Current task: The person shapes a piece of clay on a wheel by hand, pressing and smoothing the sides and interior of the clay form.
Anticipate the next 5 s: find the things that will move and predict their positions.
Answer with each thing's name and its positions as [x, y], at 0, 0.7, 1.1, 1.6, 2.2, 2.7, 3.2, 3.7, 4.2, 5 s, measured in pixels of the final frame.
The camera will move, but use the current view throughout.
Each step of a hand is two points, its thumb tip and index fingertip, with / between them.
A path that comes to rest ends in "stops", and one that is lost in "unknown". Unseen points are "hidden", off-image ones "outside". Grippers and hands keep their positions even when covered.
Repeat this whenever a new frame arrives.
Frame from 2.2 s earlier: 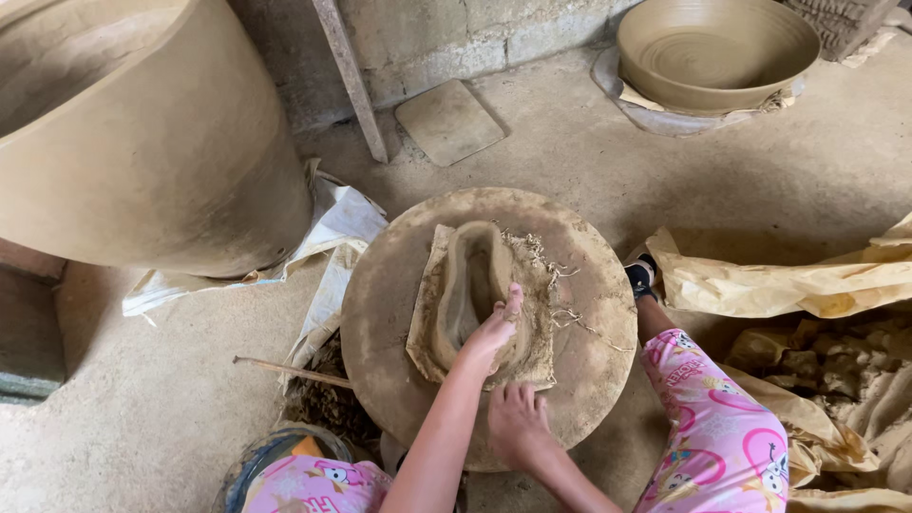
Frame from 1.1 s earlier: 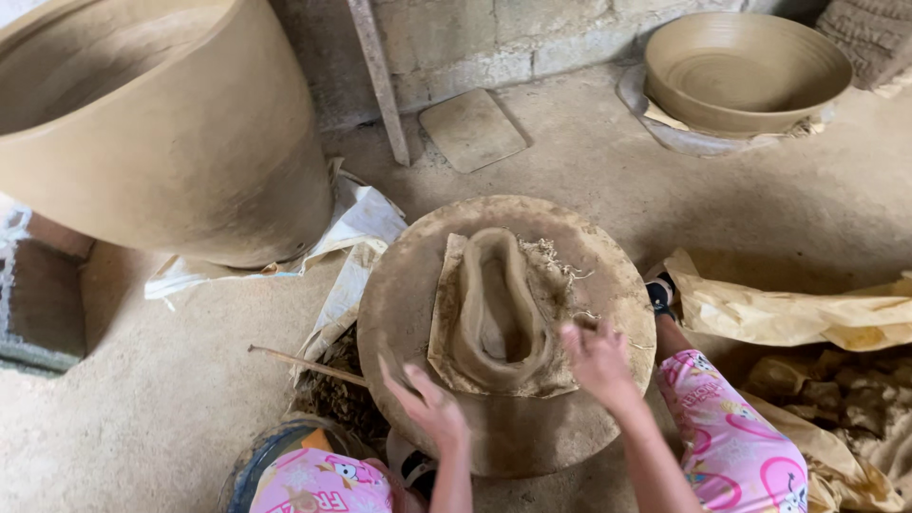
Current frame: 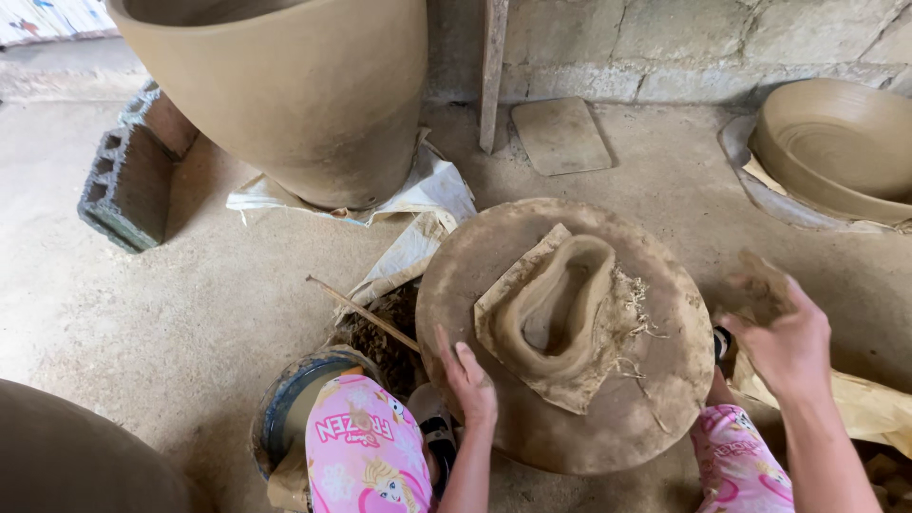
round pottery wheel: [564, 335] [573, 341] [578, 342] [573, 340] [579, 350] [580, 348] [582, 345] [576, 343] [573, 342] [571, 331]
oblong hollow clay form: [556, 306] [567, 303] [573, 302] [572, 301] [577, 311] [582, 310] [585, 308] [578, 308] stops
frayed clay-stained mat: [559, 322] [568, 321] [572, 321] [565, 318] [572, 324] [573, 318] stops
small lump of clay: [758, 289] [760, 379] [759, 399] [824, 422] hidden hidden hidden hidden hidden [634, 390]
left hand: [459, 344]/[436, 325] [448, 337]/[437, 317] [491, 357]/[461, 336] [566, 421]/[545, 378] [508, 384]/[470, 348] [511, 380]/[470, 346] [516, 381]/[474, 347] [537, 394]/[499, 356] [568, 412]/[536, 371] [564, 413]/[548, 375]
right hand: [724, 312]/[747, 257] [748, 363]/[729, 364] [723, 410]/[740, 386] [787, 427]/[801, 409] outside outside outside outside outside [630, 403]/[625, 383]

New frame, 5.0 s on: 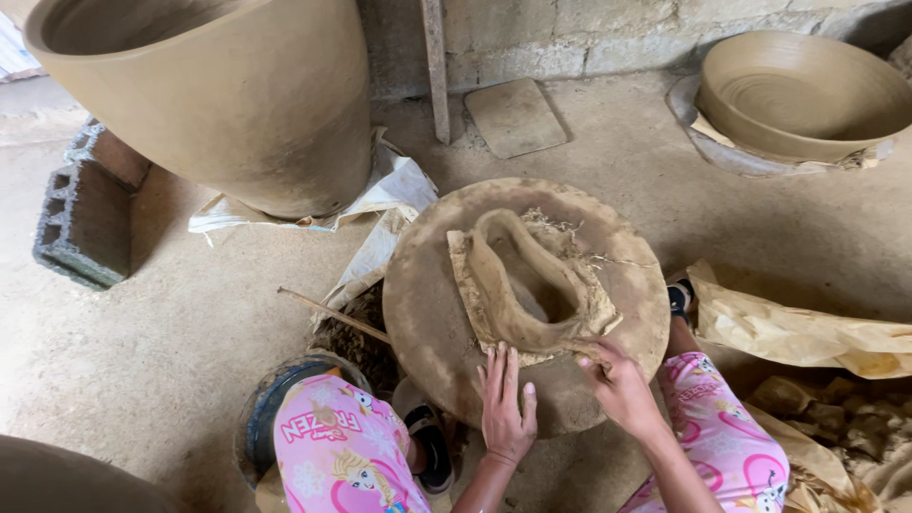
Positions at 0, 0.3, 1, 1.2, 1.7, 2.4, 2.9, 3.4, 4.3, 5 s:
round pottery wheel: [526, 305] [525, 304] [536, 303] [536, 303] [536, 303] [536, 303] [536, 303] [536, 303] [506, 300] [517, 298]
small lump of clay: [589, 351] [563, 341] [552, 330] [544, 327] hidden hidden hidden hidden hidden hidden
small lump of clay: hidden hidden hidden hidden hidden hidden hidden hidden [911, 476] [898, 458]
left hand: [527, 383]/[508, 349] [532, 361]/[521, 343] [536, 326]/[525, 314] [515, 319]/[514, 312] [520, 345]/[519, 334] [510, 343]/[524, 333] [531, 349]/[531, 333] [521, 342]/[526, 332] [540, 379]/[521, 346] [495, 363]/[476, 332]
right hand: [586, 363]/[580, 346] [553, 361]/[559, 329] [545, 344]/[554, 311] [534, 343]/[548, 310] [552, 355]/[549, 307] [561, 379]/[539, 334] [583, 368]/[575, 310] [596, 362]/[602, 307] [885, 477]/[907, 451] [885, 466]/[904, 458]

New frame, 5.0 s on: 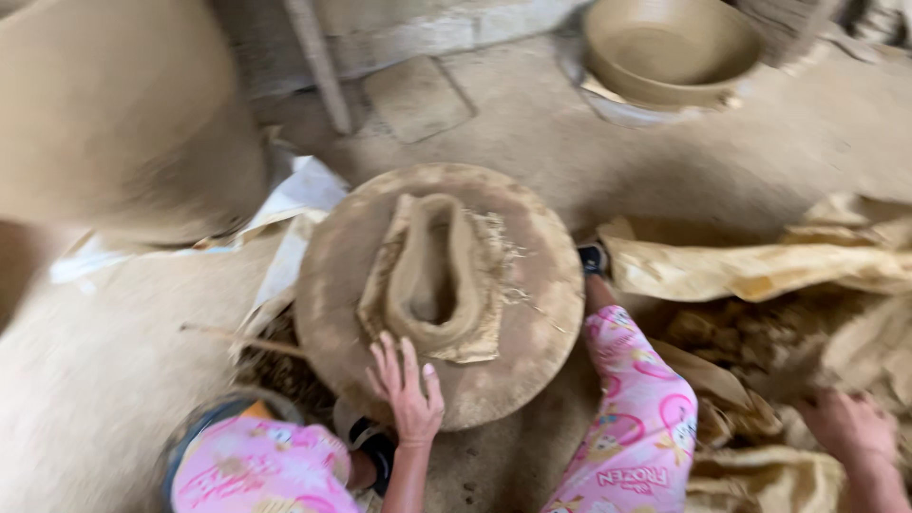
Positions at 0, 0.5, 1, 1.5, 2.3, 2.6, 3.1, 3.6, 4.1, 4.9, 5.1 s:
oblong hollow clay form: [433, 271] [428, 276] [418, 271] [423, 270] [425, 269] [429, 268] [434, 267] [427, 262] [445, 270] [421, 292] [427, 292]
small lump of clay: [801, 382] [641, 289] [412, 300] [386, 302] hidden hidden hidden hidden hidden hidden hidden
small lump of clay: hidden hidden hidden hidden hidden hidden hidden hidden hidden [889, 402] [851, 394]
left hand: [426, 366]/[402, 337] [385, 358]/[366, 343] [398, 340]/[382, 328] [379, 334]/[374, 315] [356, 317]/[360, 297] [350, 311]/[351, 293] [350, 295]/[358, 274] [347, 284]/[342, 271] [381, 269]/[360, 267] [364, 286]/[339, 287] [369, 287]/[337, 284]
right hand: [791, 392]/[806, 380] [625, 307]/[632, 290] [404, 311]/[410, 287] [390, 305]/[383, 295] [401, 306]/[380, 295] [402, 285]/[373, 271] [400, 282]/[382, 269] [393, 263]/[374, 259] [481, 218]/[494, 207] [870, 407]/[872, 396] [837, 405]/[842, 380]

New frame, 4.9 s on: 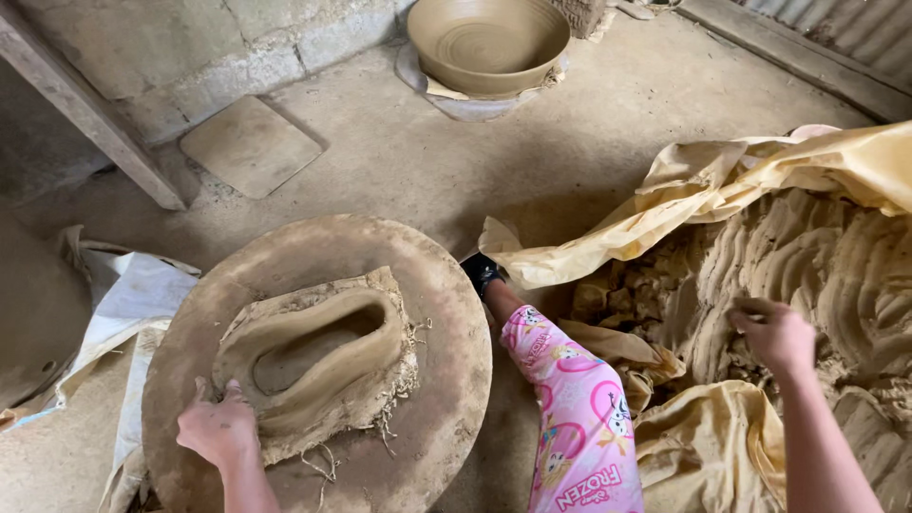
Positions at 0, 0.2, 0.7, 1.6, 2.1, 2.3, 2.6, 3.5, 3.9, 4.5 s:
round pottery wheel: [316, 373] [316, 373] [316, 373] [343, 375] [347, 363] stops
oblong hollow clay form: [314, 359] [319, 358] [317, 353] [301, 343] [299, 352] [298, 351] [301, 346] stops
small lump of clay: [750, 308] [722, 310] [698, 333] [234, 360] [247, 391] hidden hidden hidden hidden hidden
left hand: [239, 381]/[206, 393] [244, 382]/[201, 394] [228, 375]/[219, 388] [202, 440]/[226, 395] [202, 445]/[222, 400] [203, 442]/[223, 401] [207, 443]/[230, 401] [190, 426]/[206, 396] [196, 425]/[212, 398] [191, 438]/[211, 395]
right hand: [738, 318]/[736, 306] [716, 323]/[712, 300] [698, 347]/[696, 325] [230, 382]/[229, 367] [265, 382]/[236, 384] [293, 387]/[258, 388] [306, 383]/[271, 376] [296, 322]/[227, 362] [292, 341]/[218, 389] [279, 354]/[225, 395]

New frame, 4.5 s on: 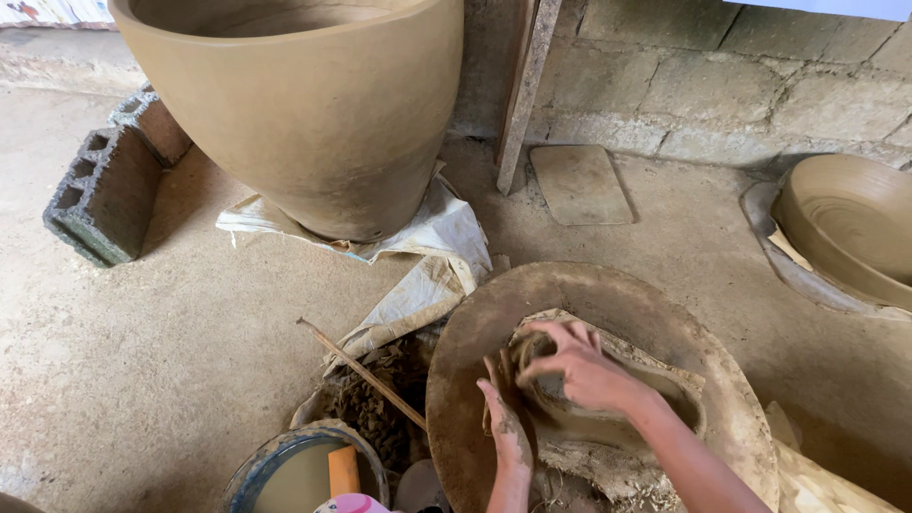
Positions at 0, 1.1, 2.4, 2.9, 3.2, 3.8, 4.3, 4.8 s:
left hand: [482, 383]/[490, 355] [506, 380]/[501, 347] [511, 391]/[477, 362] [491, 358]/[469, 333] [500, 356]/[492, 329] [537, 335]/[529, 314] [548, 343]/[530, 322] [577, 306]/[561, 298]
right hand: [584, 378]/[520, 372] [567, 397]/[540, 355] [581, 363]/[521, 349] [579, 367]/[539, 393] [615, 372]/[568, 367] [585, 368]/[558, 333] [581, 343]/[571, 324] [645, 297]/[639, 286]

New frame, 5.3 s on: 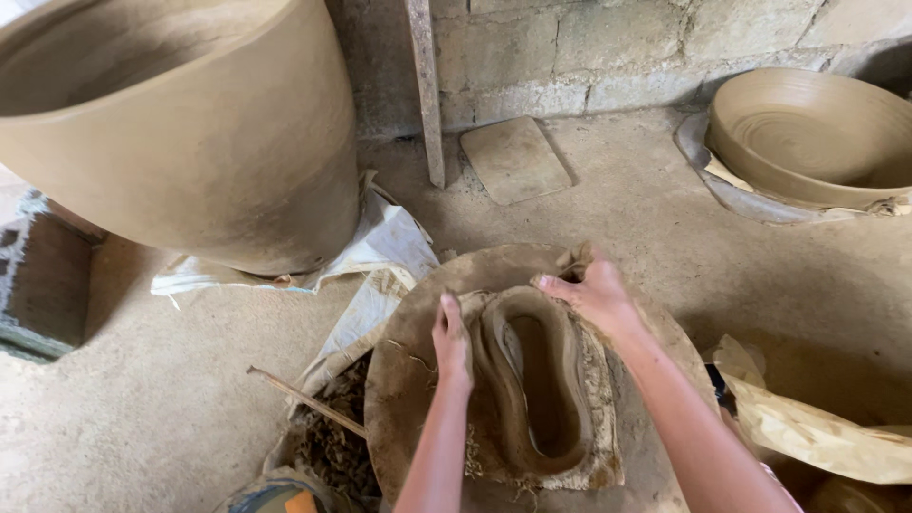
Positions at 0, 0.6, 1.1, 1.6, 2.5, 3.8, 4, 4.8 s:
small strip of clay: [577, 264] [515, 311] [519, 303] [521, 300] hidden hidden hidden hidden
left hand: [454, 295]/[445, 290] [479, 326]/[477, 305] [466, 305]/[474, 290] [484, 283]/[498, 299] [480, 280]/[494, 293] [469, 283]/[485, 288] [462, 296]/[480, 294] [447, 312]/[460, 292]
right hand: [548, 279]/[559, 283] [527, 326]/[519, 316] [516, 308]/[542, 324] [518, 313]/[520, 305] [523, 333]/[517, 302] [575, 325]/[555, 287] [560, 324]/[542, 275] [558, 340]/[492, 302]

